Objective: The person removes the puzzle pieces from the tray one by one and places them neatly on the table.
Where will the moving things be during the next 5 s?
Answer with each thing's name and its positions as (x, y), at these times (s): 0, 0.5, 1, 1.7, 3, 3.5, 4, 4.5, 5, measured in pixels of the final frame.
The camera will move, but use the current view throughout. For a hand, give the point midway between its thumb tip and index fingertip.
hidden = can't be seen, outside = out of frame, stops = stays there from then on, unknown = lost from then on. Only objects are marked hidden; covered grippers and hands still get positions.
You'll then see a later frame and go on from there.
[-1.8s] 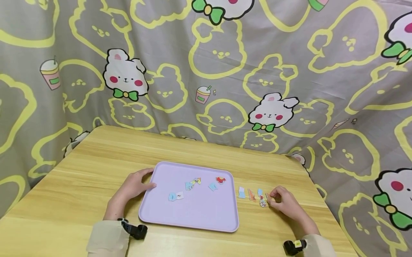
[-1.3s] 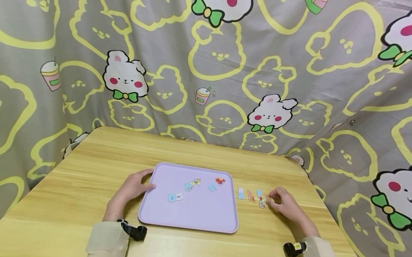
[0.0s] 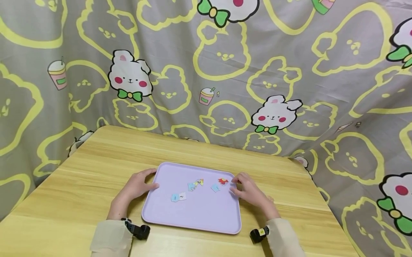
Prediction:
red puzzle piece: (223, 181) (223, 181) (221, 181) (222, 183) (229, 186) (235, 193) (239, 197) (243, 201) (247, 206)
right hand: (232, 188) (228, 184) (224, 183) (223, 186) (231, 190) (236, 196) (241, 200) (246, 205) (248, 210)

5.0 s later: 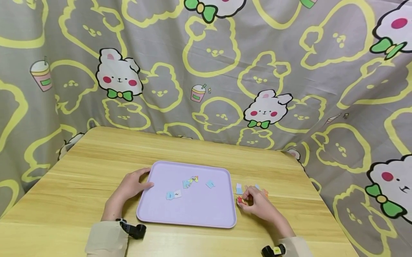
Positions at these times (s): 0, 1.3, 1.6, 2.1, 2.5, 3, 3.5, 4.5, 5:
small light blue puzzle piece: (210, 184) (210, 184) (210, 184) (210, 184) (210, 184) (210, 184) (208, 189) (208, 191) (214, 192)
right hand: (243, 204) (242, 203) (239, 199) (226, 191) (216, 189) (211, 188) (209, 192) (209, 193) (215, 195)

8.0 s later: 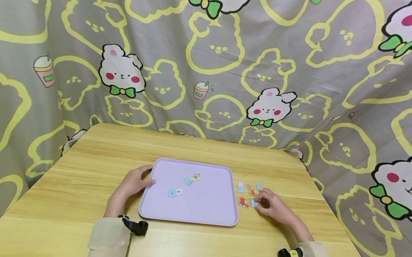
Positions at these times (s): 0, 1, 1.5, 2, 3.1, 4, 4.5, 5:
long blue and white puzzle piece: (176, 192) (176, 192) (176, 192) (176, 192) (176, 192) (168, 193) (162, 197) (161, 197)
right hand: (256, 207) (243, 201) (230, 196) (212, 195) (184, 199) (172, 197) (161, 200) (162, 199)

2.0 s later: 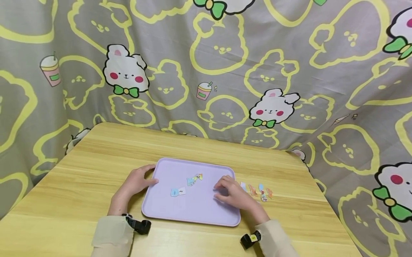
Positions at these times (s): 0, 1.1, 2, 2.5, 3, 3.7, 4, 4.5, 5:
long blue and white puzzle piece: (178, 192) (178, 192) (171, 193) (165, 196) (164, 196) (164, 196) (166, 196) (173, 196) (184, 196)
right hand: (215, 195) (186, 198) (174, 196) (164, 200) (165, 198) (165, 198) (167, 199) (174, 199) (184, 199)

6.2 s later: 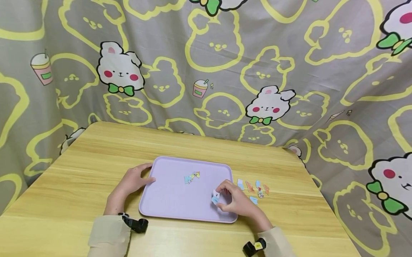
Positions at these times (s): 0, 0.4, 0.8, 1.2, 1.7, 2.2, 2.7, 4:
long blue and white puzzle piece: (216, 198) (228, 199) (239, 201) (248, 203) (259, 206) (263, 207) (264, 207) hidden
right hand: (217, 201) (230, 203) (240, 203) (249, 207) (259, 209) (263, 211) (264, 211) (244, 197)

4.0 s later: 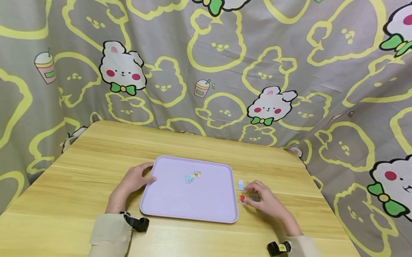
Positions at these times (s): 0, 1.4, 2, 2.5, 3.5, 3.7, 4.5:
long blue and yellow puzzle piece: (193, 177) (193, 177) (193, 181) (190, 185) (187, 187) (186, 185) (190, 185)
right hand: (245, 197) (205, 184) (193, 183) (193, 190) (191, 195) (191, 193) (195, 193)

